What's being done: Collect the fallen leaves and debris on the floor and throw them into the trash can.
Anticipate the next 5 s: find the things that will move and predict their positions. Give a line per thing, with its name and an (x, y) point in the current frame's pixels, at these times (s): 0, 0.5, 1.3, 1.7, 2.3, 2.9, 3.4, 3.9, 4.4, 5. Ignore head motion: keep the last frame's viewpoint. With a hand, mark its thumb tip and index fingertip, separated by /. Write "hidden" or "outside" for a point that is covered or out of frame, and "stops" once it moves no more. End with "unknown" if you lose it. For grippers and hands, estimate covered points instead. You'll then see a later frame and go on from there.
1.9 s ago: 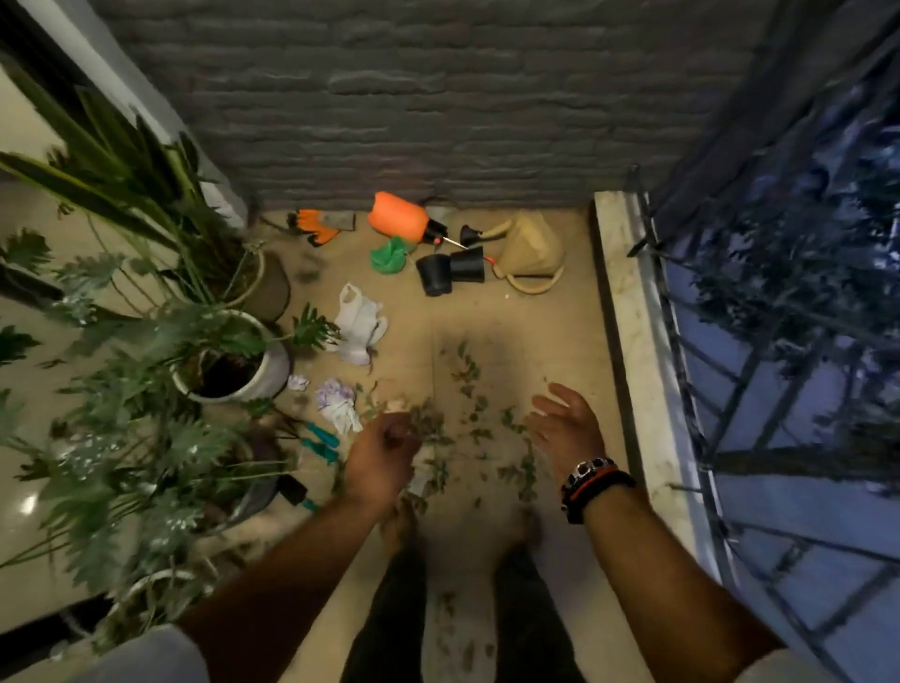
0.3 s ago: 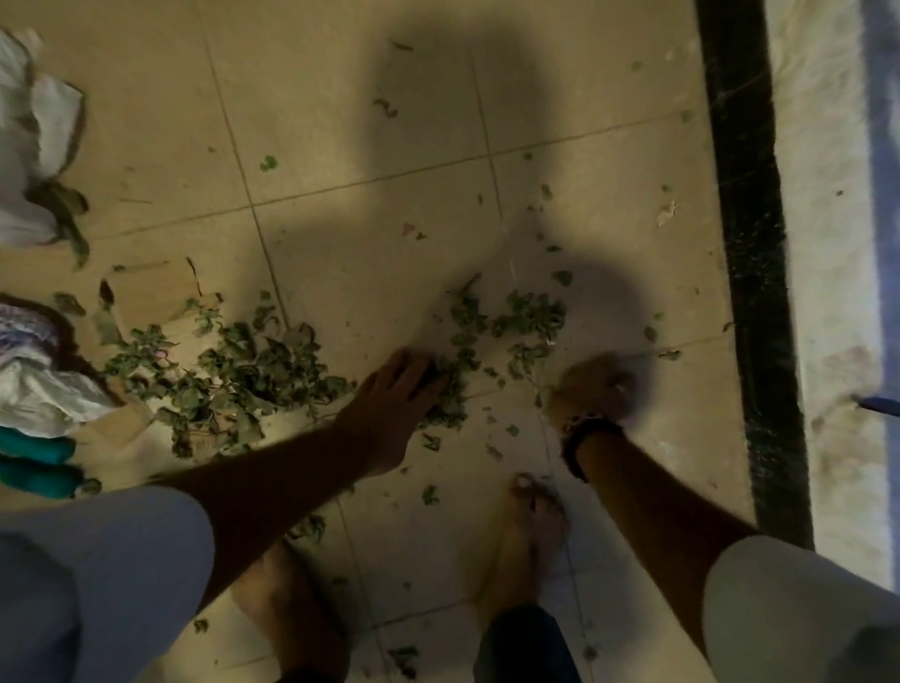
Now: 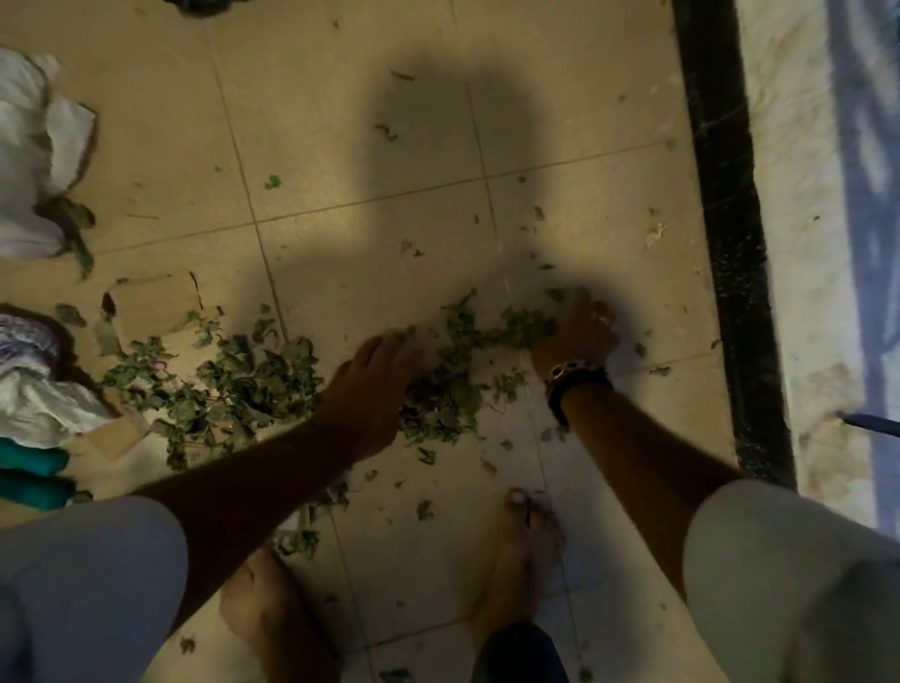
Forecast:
bunch of fallen leaves: (464, 369) (431, 395) (380, 401) (406, 406) (412, 401) (415, 419) hidden hidden hidden hidden
left hand: (393, 398)/(415, 339) (398, 381)/(410, 312) (329, 437)/(320, 370) (334, 446)/(319, 367) (382, 444)/(380, 352) (417, 475)/(391, 391) unknown
right hand: (538, 337)/(583, 290) (461, 365)/(475, 320) (418, 413)/(413, 349) (503, 417)/(539, 357) (404, 478)/(454, 394) (389, 440)/(409, 397) unknown

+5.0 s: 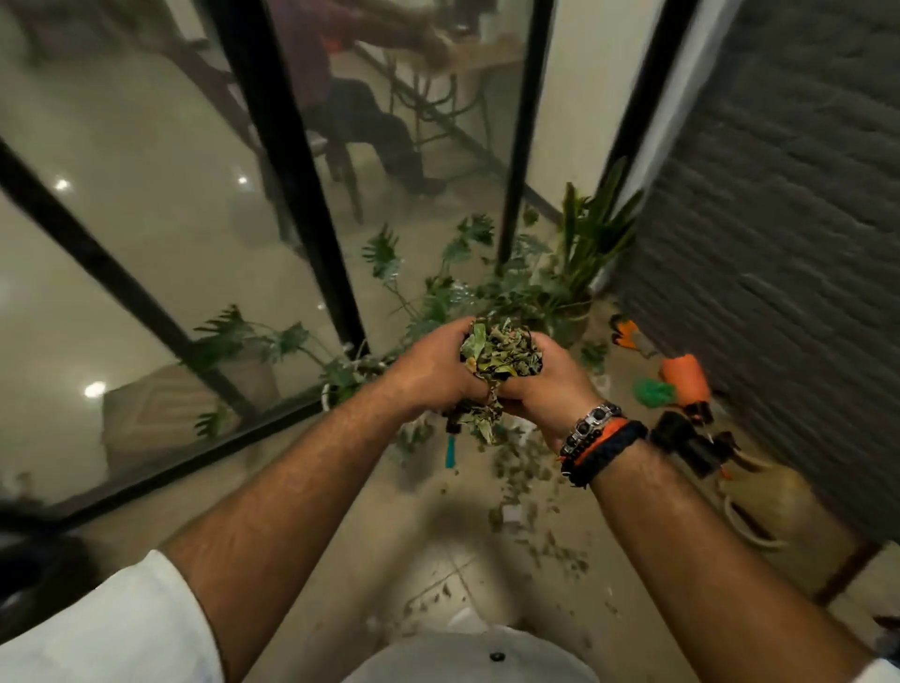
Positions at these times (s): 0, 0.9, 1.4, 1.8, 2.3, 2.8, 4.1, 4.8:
bunch of fallen leaves: (499, 352) outside outside outside outside outside hidden hidden
left hand: (484, 396)/(496, 341) outside outside outside outside outside outside (329, 548)/(365, 516)
right hand: (487, 391)/(489, 343) outside outside outside outside outside outside (344, 646)/(372, 607)

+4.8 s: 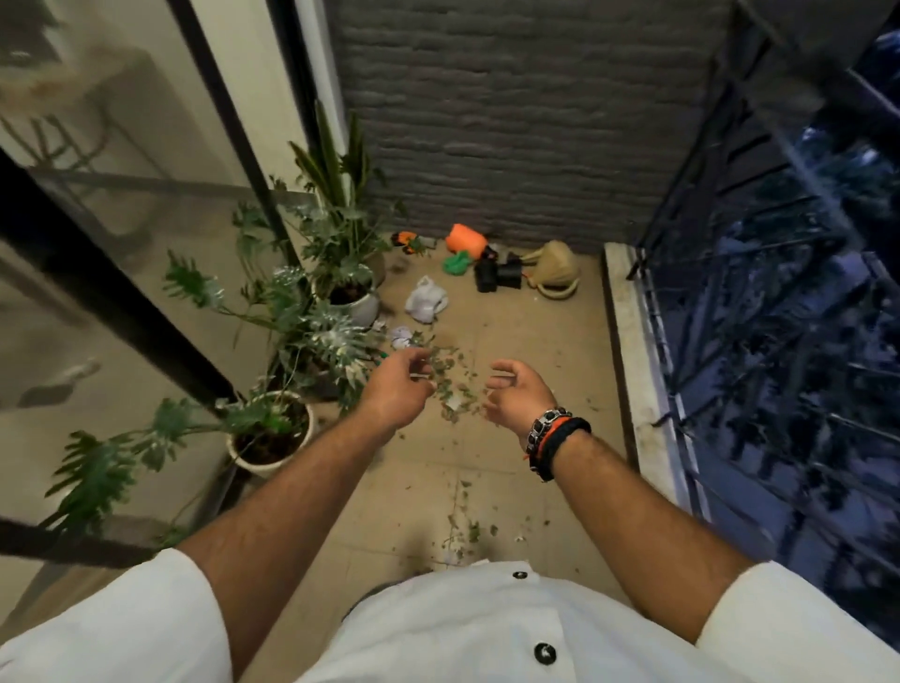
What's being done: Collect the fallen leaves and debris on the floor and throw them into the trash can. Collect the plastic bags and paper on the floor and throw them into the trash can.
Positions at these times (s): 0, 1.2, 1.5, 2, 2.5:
left hand: (431, 384)/(429, 354) (484, 239)/(481, 234) (470, 227)/(467, 222) unknown
right hand: (494, 400)/(487, 370) (514, 218)/(508, 214) (502, 210)/(502, 203) (491, 293)/(492, 285) (490, 323)/(492, 320)

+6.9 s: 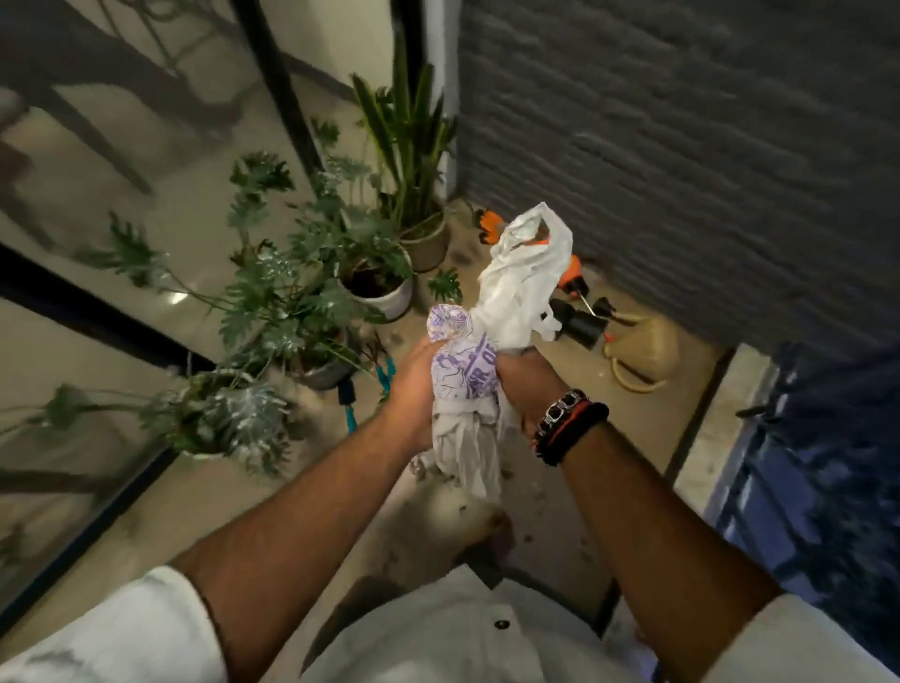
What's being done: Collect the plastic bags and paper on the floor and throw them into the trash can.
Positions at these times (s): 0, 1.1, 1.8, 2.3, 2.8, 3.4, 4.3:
white plastic bag: (523, 277) outside outside outside outside outside hidden
crumpled white bag with purple print: (465, 401) outside outside outside outside outside hidden
small crumpled paper ball: (447, 323) outside outside outside outside hidden hidden
left hand: (457, 339)/(475, 342) outside outside outside outside outside outside
right hand: (492, 358)/(487, 364) outside outside outside outside outside outside

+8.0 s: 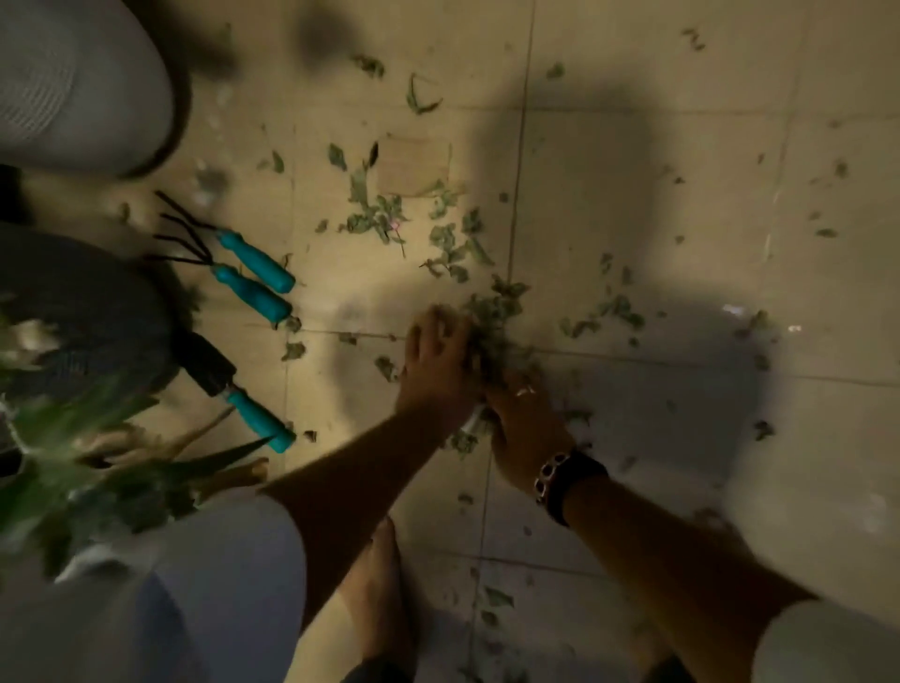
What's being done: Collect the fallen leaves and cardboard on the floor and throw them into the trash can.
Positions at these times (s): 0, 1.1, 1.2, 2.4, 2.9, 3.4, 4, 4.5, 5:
bunch of leaves and cardboard scraps: (485, 359) (483, 420) (482, 424) (494, 435) (532, 446) hidden hidden hidden hidden
left hand: (481, 363)/(462, 314) (480, 374)/(493, 340) (437, 392)/(448, 352) (475, 467)/(473, 409) (504, 475)/(507, 408) unknown
right hand: (487, 419)/(473, 368) (504, 378)/(499, 335) (521, 397)/(518, 345) (492, 448)/(494, 425) (530, 481)/(530, 437) unknown

